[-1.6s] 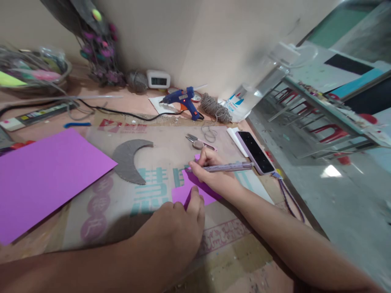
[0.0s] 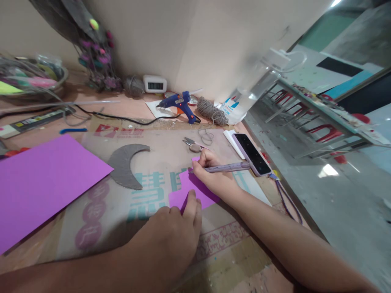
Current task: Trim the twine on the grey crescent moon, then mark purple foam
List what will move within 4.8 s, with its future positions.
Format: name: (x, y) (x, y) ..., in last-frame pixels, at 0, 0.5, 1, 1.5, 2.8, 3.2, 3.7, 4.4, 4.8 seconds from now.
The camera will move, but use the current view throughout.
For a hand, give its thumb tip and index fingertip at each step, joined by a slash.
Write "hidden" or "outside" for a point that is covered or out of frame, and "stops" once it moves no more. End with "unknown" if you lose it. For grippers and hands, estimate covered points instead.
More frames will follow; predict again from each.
lilac mechanical pencil: (221, 168) (230, 167) (223, 177) (239, 176) (243, 178) (242, 178) (241, 178) stops
left hand: (184, 228)/(198, 204) (184, 225)/(198, 203) (201, 202)/(193, 211) (203, 205)/(209, 209) (205, 208)/(209, 206) (207, 208)/(206, 211) (207, 209)/(207, 212) (208, 209)/(206, 212) (208, 212)/(205, 213)
right hand: (194, 162)/(204, 168) (198, 159)/(209, 167) (242, 154)/(218, 174) (268, 130)/(266, 166) (285, 134)/(275, 170) (285, 132)/(272, 173) (278, 135)/(268, 172) (278, 133)/(268, 173) (270, 135)/(266, 171)

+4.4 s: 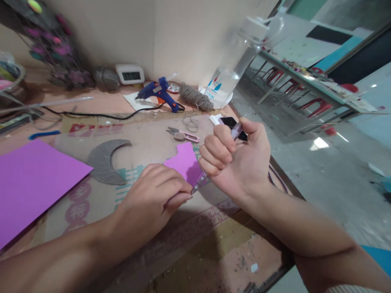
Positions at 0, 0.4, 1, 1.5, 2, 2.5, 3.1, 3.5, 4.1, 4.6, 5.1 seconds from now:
lilac mechanical pencil: (216, 159) (215, 159) (212, 154) (212, 150) (221, 161) (220, 160) (220, 161) (220, 161) (219, 160) stops
left hand: (190, 193)/(189, 196) (191, 195)/(189, 197) (189, 194)/(189, 193) (185, 186)/(182, 193) (189, 194)/(190, 190) (190, 195)/(189, 191) (190, 193)/(190, 191) (190, 194)/(190, 190) stops
right hand: (246, 107)/(241, 149) (241, 110)/(238, 148) (204, 122)/(206, 159) (247, 101)/(209, 138) (258, 98)/(255, 139) (257, 98)/(249, 142) (244, 106)/(249, 143) (243, 105)/(248, 145) (243, 103)/(247, 143) (237, 113)/(250, 144) (250, 100)/(242, 145)

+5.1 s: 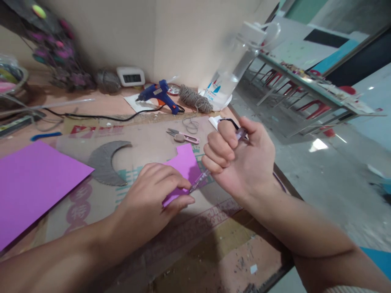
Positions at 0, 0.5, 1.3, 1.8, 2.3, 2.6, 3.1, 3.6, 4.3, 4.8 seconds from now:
lilac mechanical pencil: (216, 161) (217, 137) (201, 153) (202, 153) (206, 153) (208, 154) (203, 160) (217, 142) (210, 142) (211, 140)
left hand: (191, 197)/(189, 190) (181, 209)/(188, 201) (180, 210)/(191, 191) (180, 209)/(190, 190) (180, 211)/(189, 190) (179, 209)/(189, 190) (179, 209)/(188, 191) (181, 209)/(187, 191) (186, 211)/(188, 197) (187, 211)/(189, 196)
right hand: (248, 104)/(241, 147) (196, 130)/(183, 141) (175, 152)/(187, 155) (177, 152)/(188, 155) (180, 154)/(190, 156) (180, 155)/(190, 157) (175, 163)/(186, 165) (192, 130)/(191, 131) (194, 128)/(188, 126) (198, 127)/(191, 126)

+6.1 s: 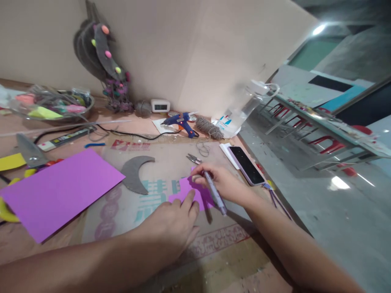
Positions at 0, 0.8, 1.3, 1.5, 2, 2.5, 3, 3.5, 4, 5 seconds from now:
lilac mechanical pencil: (214, 191) (197, 191) (207, 194) (199, 185) (205, 196) (199, 192) (215, 166) (218, 176) (212, 171) (210, 172)
small round grey-brown eraser: (192, 178) (184, 177) (187, 182) (187, 173) (185, 182) (185, 177) (178, 164) (177, 160) stops
right hand: (195, 179)/(192, 177) (188, 177)/(185, 178) (189, 179)/(188, 180) (191, 174)/(189, 175) (187, 180)/(186, 181) (186, 176)/(184, 178) (207, 157)/(187, 161) (190, 169)/(194, 170) (186, 168)/(196, 173) (185, 170)/(195, 174)

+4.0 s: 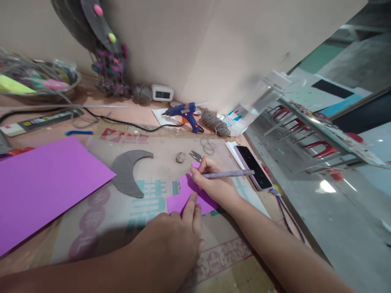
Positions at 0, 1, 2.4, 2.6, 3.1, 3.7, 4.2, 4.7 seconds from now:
lilac mechanical pencil: (222, 174) (220, 175) (223, 175) (223, 175) (223, 176) (221, 176) (230, 170) (237, 168)
left hand: (197, 237)/(199, 206) (196, 237)/(199, 206) (199, 238)/(199, 205) (199, 239)/(199, 206) (201, 239)/(199, 205) (198, 236)/(199, 205) (198, 237)/(199, 205) (193, 230)/(195, 208)
right hand: (191, 168)/(202, 175) (189, 171)/(201, 176) (195, 169)/(204, 177) (194, 170)/(204, 178) (191, 173)/(202, 180) (189, 174)/(202, 180) (197, 164)/(207, 172) (211, 154)/(210, 160)

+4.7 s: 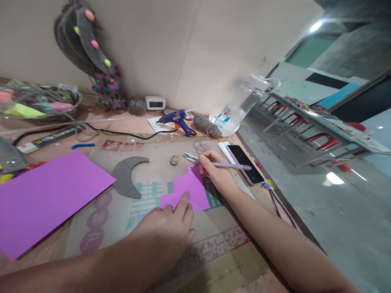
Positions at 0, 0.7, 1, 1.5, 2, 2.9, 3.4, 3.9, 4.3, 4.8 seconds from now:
lilac mechanical pencil: (224, 165) (184, 170) (202, 190) (193, 194) (197, 193) (197, 190) (192, 188) (199, 176) (227, 169) (215, 174)
small round grey-brown eraser: (174, 160) (174, 161) (183, 178) (177, 183) (181, 184) (182, 181) (177, 176) (187, 164) (188, 162) (189, 159)
right hand: (200, 155)/(200, 161) (174, 163)/(171, 160) (186, 178)/(186, 177) (184, 185)/(180, 186) (185, 182)/(183, 183) (184, 180)/(182, 181) (183, 177)/(180, 180) (189, 166)/(188, 165) (201, 158)/(185, 160) (187, 169)/(193, 169)

